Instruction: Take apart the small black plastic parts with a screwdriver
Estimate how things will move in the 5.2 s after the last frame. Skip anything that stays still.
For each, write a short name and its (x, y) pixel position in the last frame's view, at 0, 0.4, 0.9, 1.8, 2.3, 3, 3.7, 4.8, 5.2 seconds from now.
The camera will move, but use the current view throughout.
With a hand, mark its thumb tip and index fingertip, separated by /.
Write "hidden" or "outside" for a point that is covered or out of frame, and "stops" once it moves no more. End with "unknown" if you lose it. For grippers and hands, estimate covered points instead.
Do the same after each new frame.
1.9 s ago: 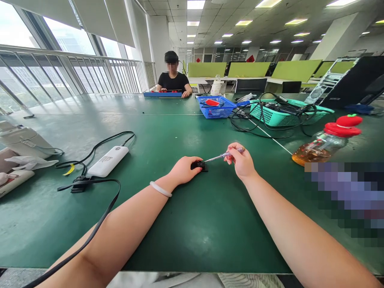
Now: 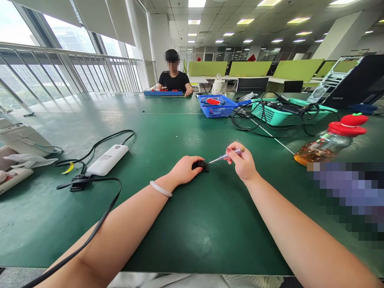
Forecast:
clear-handled screwdriver: (226, 156) (222, 156) (219, 155) (216, 153) (218, 153) (213, 156) (208, 158) (218, 151) (221, 150)
right hand: (226, 148)/(228, 155) (220, 150)/(223, 154) (215, 154)/(216, 156) (217, 153)/(212, 140) (218, 152)/(219, 141) (215, 157)/(209, 147) (206, 161)/(203, 153) (216, 152)/(221, 141) (220, 150)/(226, 140)

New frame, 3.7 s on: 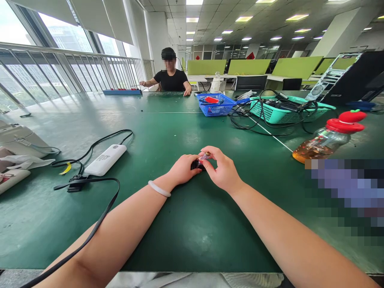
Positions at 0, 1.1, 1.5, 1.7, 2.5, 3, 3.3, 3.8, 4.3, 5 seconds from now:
clear-handled screwdriver: (206, 157) (216, 150) (218, 148) (219, 149) (219, 149) (220, 152) (218, 153) (214, 152) (220, 155) (205, 169)
right hand: (204, 160)/(201, 151) (214, 151)/(219, 140) (218, 149)/(224, 139) (218, 148)/(224, 138) (216, 146)/(225, 134) (220, 145)/(226, 144) (217, 146)/(224, 145) (210, 152)/(215, 147) (216, 154)/(219, 147) (204, 170)/(197, 172)

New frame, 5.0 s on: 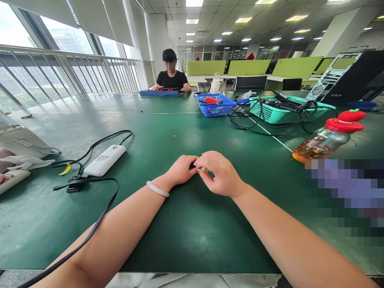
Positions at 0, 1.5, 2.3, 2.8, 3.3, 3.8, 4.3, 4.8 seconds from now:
clear-handled screwdriver: (203, 169) (189, 190) (216, 155) (217, 154) (213, 158) (211, 162) (213, 159) (206, 169)
left hand: (199, 168)/(199, 169) (195, 168)/(201, 162) stops
right hand: (202, 170)/(195, 172) (191, 184)/(185, 191) (212, 151)/(219, 148) (212, 151)/(219, 148) (209, 157)/(211, 156) (207, 162)/(206, 163) (207, 159)/(208, 159) (204, 168)/(200, 171)

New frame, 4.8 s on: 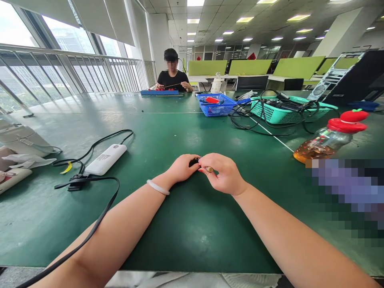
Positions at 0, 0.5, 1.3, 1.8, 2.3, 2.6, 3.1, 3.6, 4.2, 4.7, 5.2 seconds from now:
clear-handled screwdriver: (207, 168) (213, 160) (218, 154) (212, 158) (205, 169) (203, 172) (210, 159) (214, 155) stops
right hand: (205, 167)/(200, 171) (208, 159)/(209, 161) (214, 153)/(218, 151) (208, 158)/(209, 157) (205, 167)/(197, 170) (205, 168)/(194, 174) (206, 159)/(206, 159) (208, 155)/(211, 153) (209, 154)/(212, 154) (211, 154)/(214, 154) (210, 153)/(215, 152)

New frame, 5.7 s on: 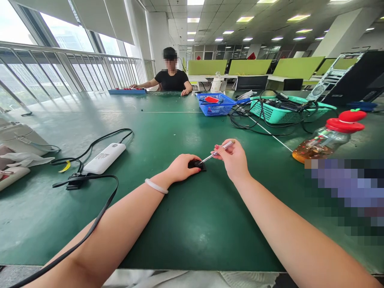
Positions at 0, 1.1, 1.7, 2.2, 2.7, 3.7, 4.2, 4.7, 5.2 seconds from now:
clear-handled screwdriver: (217, 152) (218, 155) (221, 151) (221, 152) (217, 157) (187, 192) (190, 194) (198, 190) (217, 163)
right hand: (214, 144)/(223, 145) (216, 145)/(224, 148) (220, 143)/(227, 144) (221, 145)/(228, 144) (212, 154)/(215, 152) (188, 197)/(186, 197) (187, 190)/(186, 192) (190, 187)/(193, 190) (210, 156)/(202, 157)

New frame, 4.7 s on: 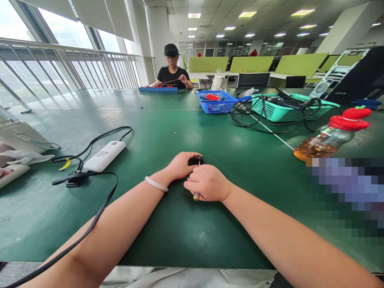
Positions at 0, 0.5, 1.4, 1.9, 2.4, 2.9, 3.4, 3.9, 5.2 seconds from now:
clear-handled screwdriver: (197, 188) (218, 161) (223, 156) (221, 155) (223, 156) (209, 166) (218, 160) (212, 163) (234, 147)
left hand: (196, 166)/(203, 157) (200, 167)/(202, 160) (199, 169)/(203, 160) (199, 169)/(203, 160) (199, 168)/(203, 160) (201, 167)/(202, 165) (200, 171)/(204, 160) (201, 169)/(202, 164) (190, 155)/(192, 145)
right hand: (190, 185)/(192, 188) (210, 154)/(202, 155) (217, 143)/(216, 142) (213, 146)/(210, 147) (216, 145)/(213, 145) (200, 163)/(194, 163) (210, 150)/(208, 153) (200, 154)/(202, 165) (235, 134)/(233, 141)

